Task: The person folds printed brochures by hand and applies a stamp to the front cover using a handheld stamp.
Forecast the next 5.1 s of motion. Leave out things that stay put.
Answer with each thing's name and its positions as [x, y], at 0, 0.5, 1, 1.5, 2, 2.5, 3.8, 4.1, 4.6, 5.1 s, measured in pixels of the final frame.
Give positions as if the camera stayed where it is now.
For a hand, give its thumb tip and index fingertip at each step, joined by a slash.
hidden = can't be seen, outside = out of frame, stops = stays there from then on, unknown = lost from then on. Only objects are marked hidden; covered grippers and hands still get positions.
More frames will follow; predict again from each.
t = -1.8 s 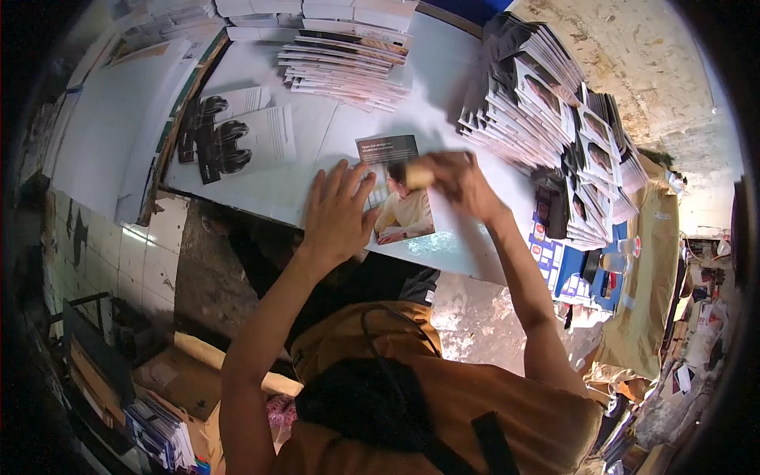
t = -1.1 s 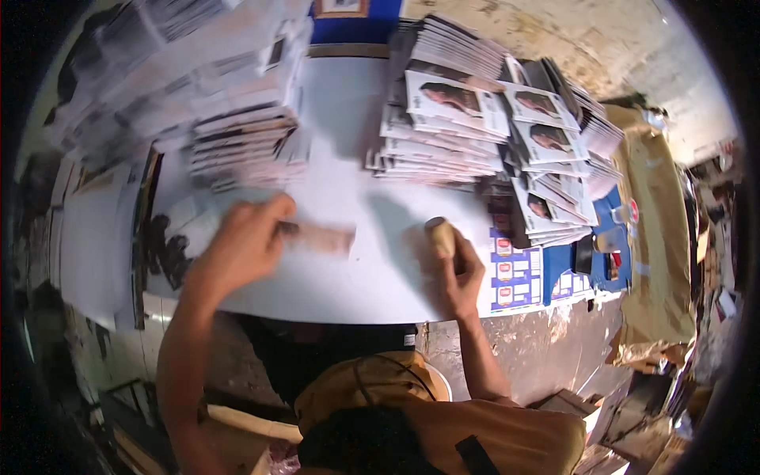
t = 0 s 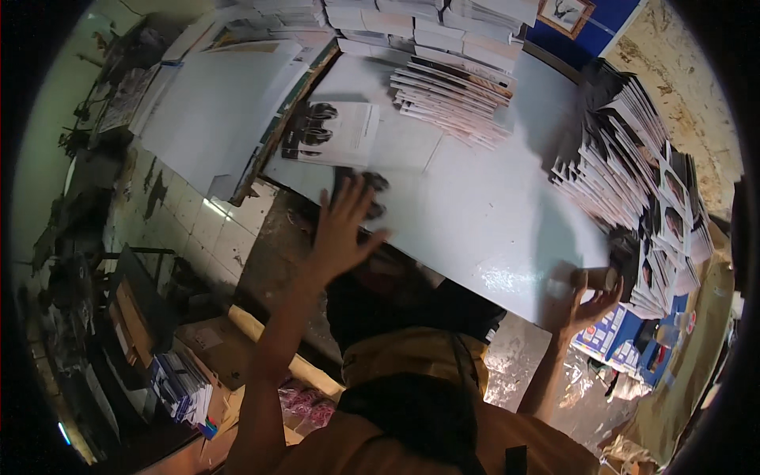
printed brochure: [378, 199] [420, 235] [365, 258] [345, 257] [327, 250] [342, 253] [488, 217] [466, 218] [452, 216] [451, 216]
left hand: [386, 230]/[367, 182] [397, 218]/[387, 184] [353, 243]/[364, 207] [288, 239]/[337, 201] [291, 239]/[329, 193] [315, 246]/[346, 192] [492, 246]/[492, 206] [460, 219]/[442, 177] [433, 227]/[429, 191] [436, 230]/[430, 192]
right hand: [584, 272]/[619, 275] [441, 264]/[451, 214] [391, 273]/[387, 260] outside [607, 405]/[495, 436] [361, 261]/[367, 253] [542, 218]/[530, 207] [485, 229]/[506, 194] [458, 234]/[466, 198] [453, 233]/[462, 199]

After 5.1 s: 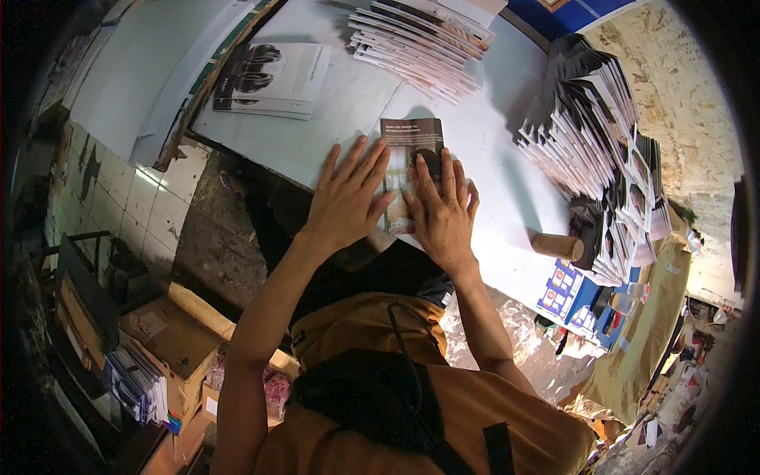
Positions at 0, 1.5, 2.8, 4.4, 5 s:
brown cylindrical hand stamp: [557, 247] [557, 247] [439, 121] [537, 229] [539, 225]
printed brochure: [411, 175] [410, 176] [414, 177] hidden outside

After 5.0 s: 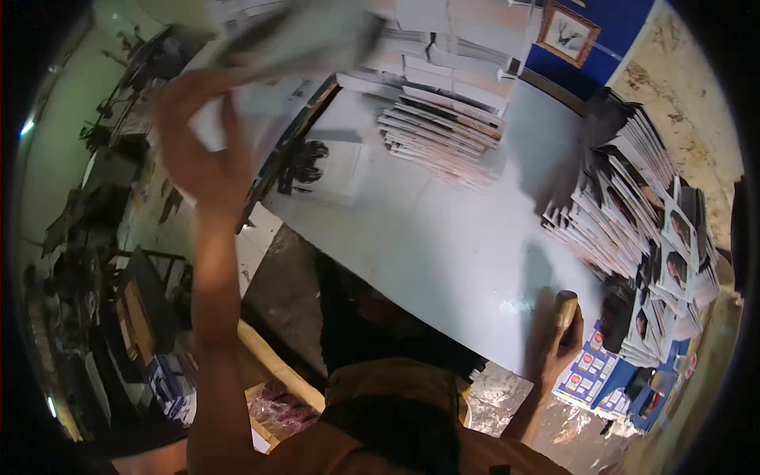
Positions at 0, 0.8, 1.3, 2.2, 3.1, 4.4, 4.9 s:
brown cylindrical hand stamp: [566, 309] [565, 312] [573, 326] stops
printed brochure: [303, 42] [452, 124] [446, 108] stops
printed brochure: [321, 167] [321, 167] [323, 175] [306, 297] [433, 287] [444, 260] [439, 263]
left hand: [229, 86]/[223, 71] [415, 126]/[436, 117] [327, 198]/[327, 163] [287, 293]/[311, 251] [403, 315]/[441, 257] [421, 266]/[418, 233] [421, 270]/[420, 238]
right hand: [563, 314]/[572, 301] [562, 317]/[576, 303] [568, 324]/[605, 328] [365, 334]/[345, 317] [485, 244]/[475, 227] [456, 276]/[468, 238] [450, 279]/[454, 244]

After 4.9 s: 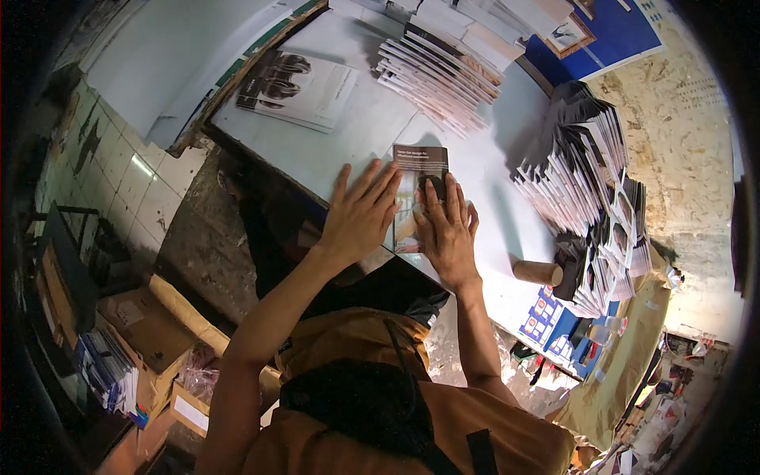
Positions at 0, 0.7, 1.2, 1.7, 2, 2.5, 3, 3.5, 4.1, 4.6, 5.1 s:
brown cylindrical hand stamp: [538, 273] [538, 273] [538, 273] [440, 221] [443, 148] [478, 246] [499, 247] [488, 255] [531, 277] [542, 264] [541, 264]
printed brochure: [420, 198] [417, 200] [418, 199] [418, 199] [423, 202] [418, 201] [552, 127] [678, 216] hidden hidden hidden
printed brochure: [297, 88] [297, 88] [297, 88] [297, 88] [297, 88] [297, 88] [297, 88] [297, 88] [297, 88] [297, 88] [306, 117]
left hand: [396, 205]/[396, 171] [400, 213]/[400, 174] [395, 213]/[397, 176] [398, 214]/[398, 177] [397, 216]/[403, 177] [419, 225]/[453, 193] [531, 121]/[551, 123] [668, 226]/[675, 228] [410, 157]/[414, 152] [191, 179]/[225, 188] [307, 150]/[305, 126]
right hand: [423, 217]/[431, 182] [418, 217]/[428, 181] [553, 258]/[593, 263] [450, 234]/[442, 200] [453, 161]/[446, 131] [472, 257]/[484, 233] [489, 257]/[509, 236] [477, 257]/[501, 235] [521, 274]/[547, 280] [534, 260]/[567, 265] [563, 297]/[599, 306]

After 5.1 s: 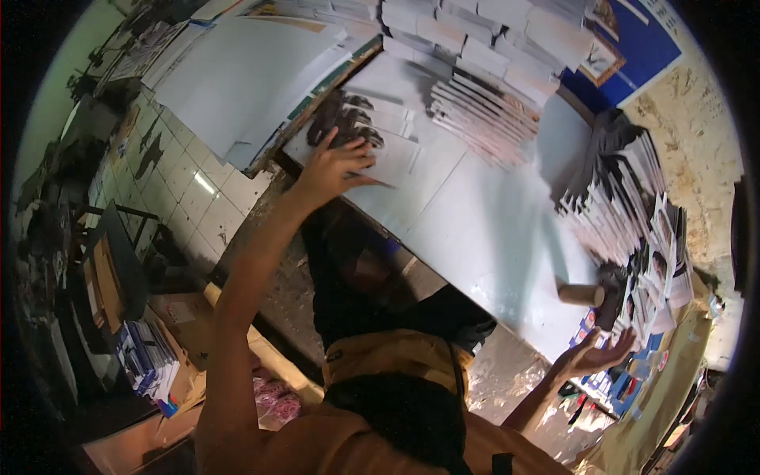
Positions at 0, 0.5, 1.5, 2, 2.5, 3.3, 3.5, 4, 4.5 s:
printed brochure: [369, 150] [382, 224] [489, 249] [502, 240] [480, 235] stops
left hand: [370, 180]/[369, 158] [366, 254]/[330, 202] [443, 279]/[508, 224] [500, 281]/[513, 235] [459, 236]/[452, 197] [458, 253]/[461, 215] stops
right hand: [599, 324]/[633, 333] [423, 274]/[421, 243] [536, 232]/[521, 224] [558, 241]/[542, 237] [492, 252]/[516, 221] [480, 251]/[502, 219] stops

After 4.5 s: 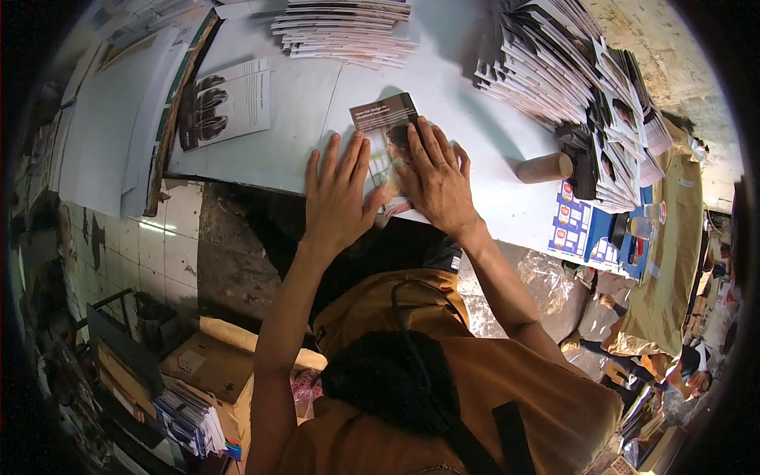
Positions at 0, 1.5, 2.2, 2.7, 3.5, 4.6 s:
brown cylindrical hand stamp: [544, 169] [425, 171] [480, 175] [489, 136] [499, 84] [493, 101]
printed brochure: [391, 152] [393, 156] [392, 142] [376, 178] [395, 116] [270, 54]
left hand: [380, 184]/[365, 138] [379, 188]/[364, 143] [403, 168]/[396, 141] [308, 462]/[297, 462] [391, 120]/[371, 98] [249, 93]/[251, 73]
right hand: [404, 166]/[414, 124] [447, 183]/[425, 151] [466, 185]/[456, 162] [470, 123]/[485, 78] [475, 88]/[491, 79] [491, 94]/[497, 78]

